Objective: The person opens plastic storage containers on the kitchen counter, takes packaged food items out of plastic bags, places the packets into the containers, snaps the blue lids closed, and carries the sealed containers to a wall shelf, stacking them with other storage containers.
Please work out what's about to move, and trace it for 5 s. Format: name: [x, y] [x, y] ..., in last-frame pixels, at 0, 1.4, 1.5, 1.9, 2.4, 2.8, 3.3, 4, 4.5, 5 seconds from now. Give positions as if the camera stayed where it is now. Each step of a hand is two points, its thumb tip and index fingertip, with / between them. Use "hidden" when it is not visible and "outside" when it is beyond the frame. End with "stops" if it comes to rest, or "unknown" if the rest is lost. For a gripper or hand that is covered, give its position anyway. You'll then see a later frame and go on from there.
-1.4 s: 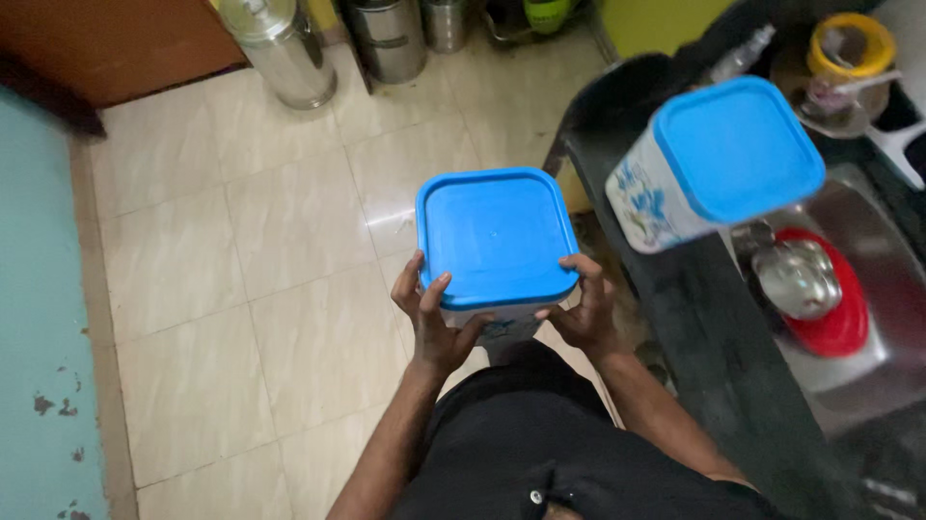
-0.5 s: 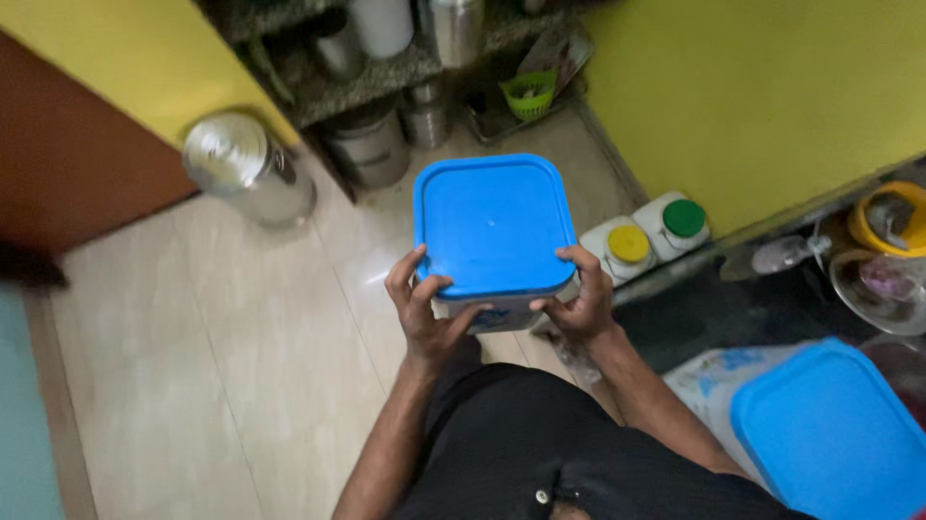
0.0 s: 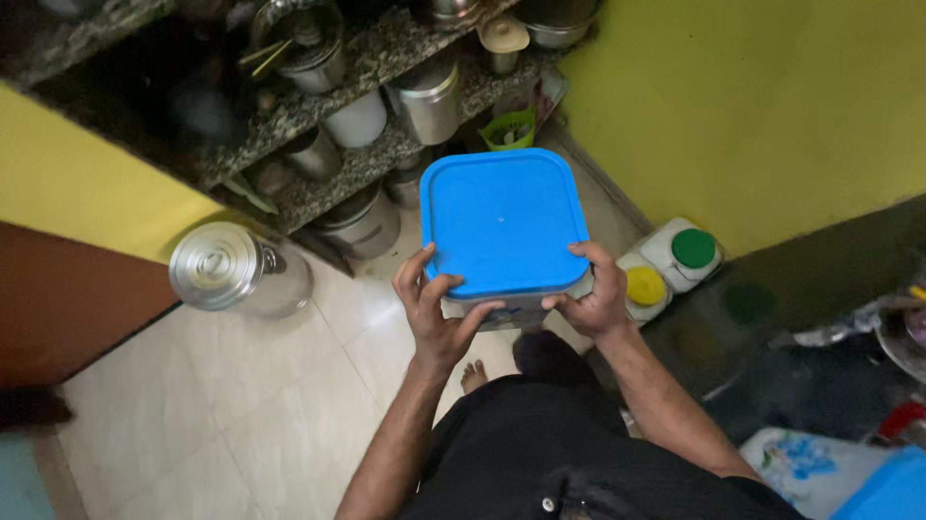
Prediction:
floral plastic container with blue lid: [505, 238] outside outside outside outside outside outside outside outside outside
left hand: [504, 305]/[457, 278] [549, 39]/[509, 20] [547, 32]/[507, 13] outside outside outside unknown
right hand: [541, 308]/[577, 249] [575, 49]/outside [573, 40]/outside outside outside outside unknown

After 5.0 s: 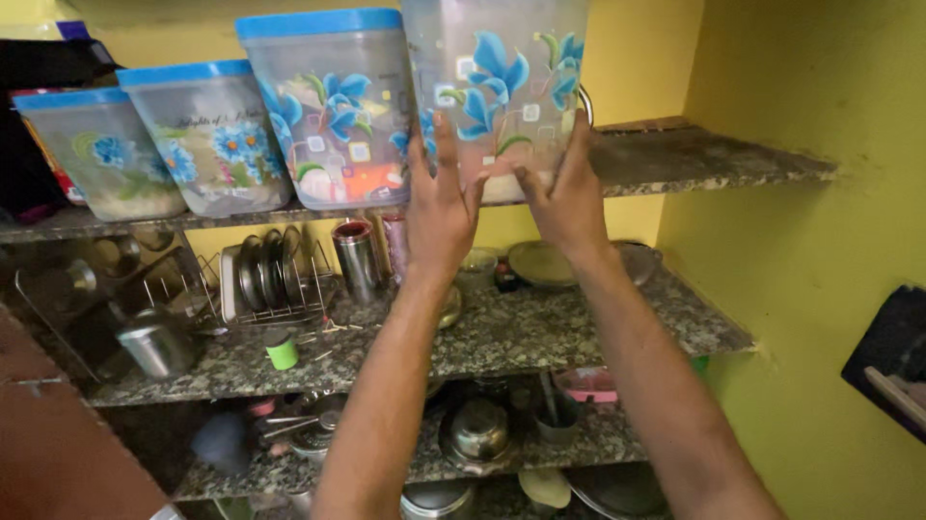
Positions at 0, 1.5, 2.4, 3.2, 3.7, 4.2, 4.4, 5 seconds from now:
left hand: [489, 171]/[435, 113] outside unknown
right hand: [515, 163]/[585, 104] outside outside unknown

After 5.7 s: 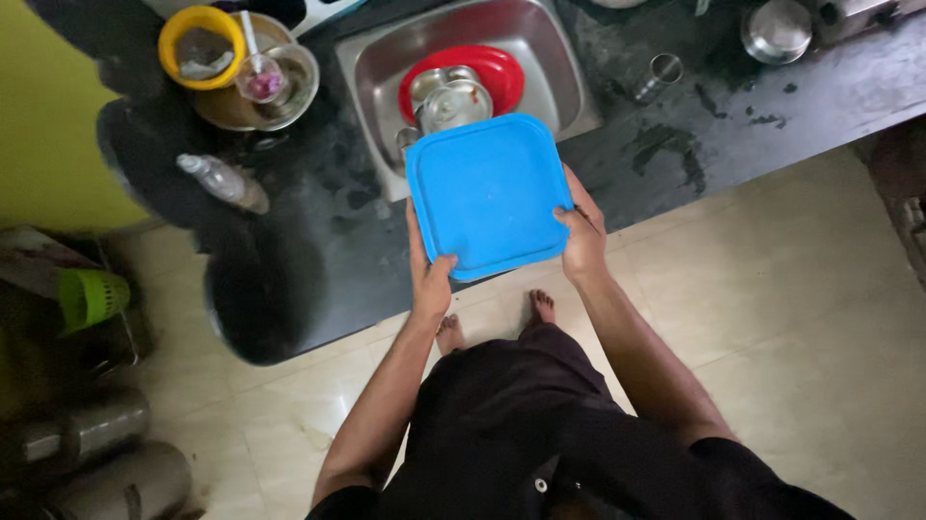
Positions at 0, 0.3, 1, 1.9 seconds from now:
large floral plastic container: [491, 205] [554, 186] [573, 176] [538, 179]
blue square lid: [489, 195] [567, 171] [599, 158] [631, 122]
left hand: [450, 260]/[412, 197] [539, 232]/[495, 175] [547, 244]/[523, 197] [558, 232]/[513, 202]
right hand: [559, 216]/[558, 167] [638, 186]/[636, 139] [570, 257]/[579, 222] [596, 195]/[614, 197]

